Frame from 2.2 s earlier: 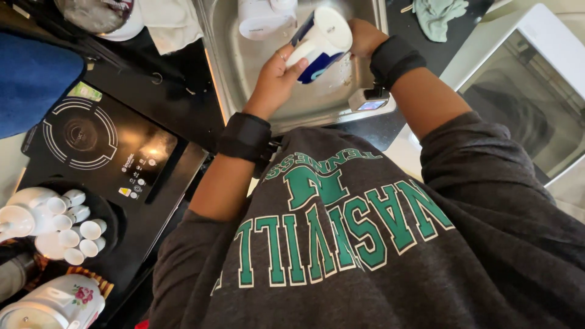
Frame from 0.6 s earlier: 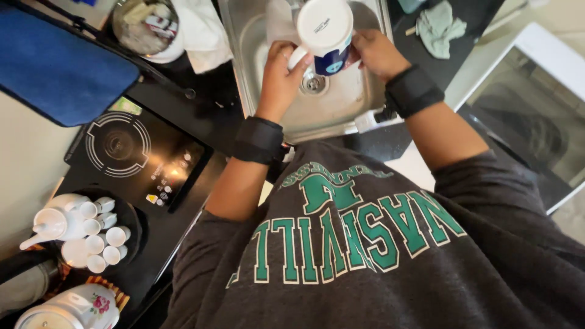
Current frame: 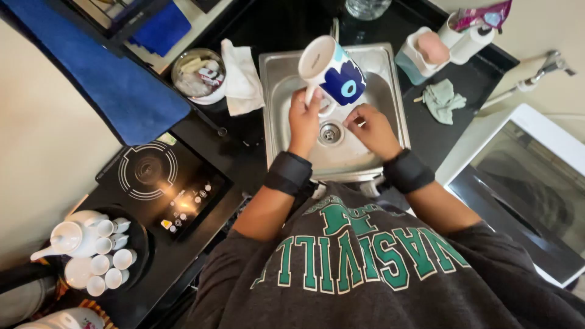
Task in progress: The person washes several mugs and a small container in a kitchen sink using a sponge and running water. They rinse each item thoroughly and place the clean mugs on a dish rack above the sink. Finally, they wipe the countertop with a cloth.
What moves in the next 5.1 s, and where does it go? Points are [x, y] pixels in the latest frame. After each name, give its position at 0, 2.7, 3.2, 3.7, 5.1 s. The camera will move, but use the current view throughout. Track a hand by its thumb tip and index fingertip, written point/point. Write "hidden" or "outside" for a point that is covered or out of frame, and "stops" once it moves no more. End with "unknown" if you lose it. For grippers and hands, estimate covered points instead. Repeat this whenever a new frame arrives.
white mug with blue flower pattern: [333, 73] hidden hidden outside outside
left hand: [317, 93]/[319, 91] [292, 137]/[288, 127] [291, 135]/[286, 125] [290, 130]/[287, 121] outside

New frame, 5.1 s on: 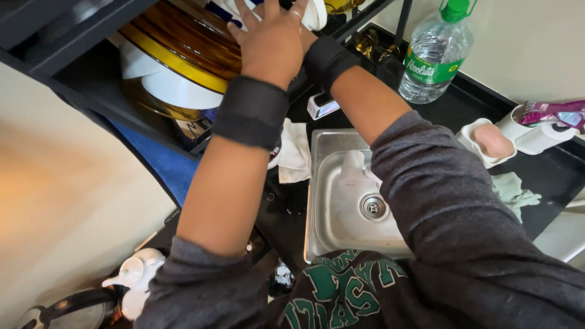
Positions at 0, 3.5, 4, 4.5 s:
white mug with blue flower pattern: [297, 13] [258, 33] [260, 32] hidden
left hand: [291, 31]/outside [294, 47]/[286, 13] [304, 82]/[293, 39] [319, 215]/[313, 190]

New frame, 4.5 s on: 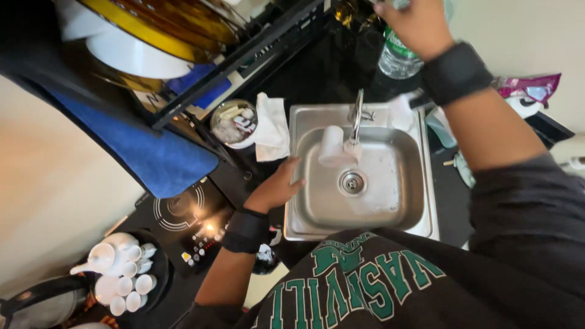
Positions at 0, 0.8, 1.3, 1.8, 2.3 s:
left hand: [304, 181]/[298, 155] [293, 242]/[299, 217] [290, 248]/[302, 222] [295, 250]/[306, 225] [295, 248]/[305, 223]

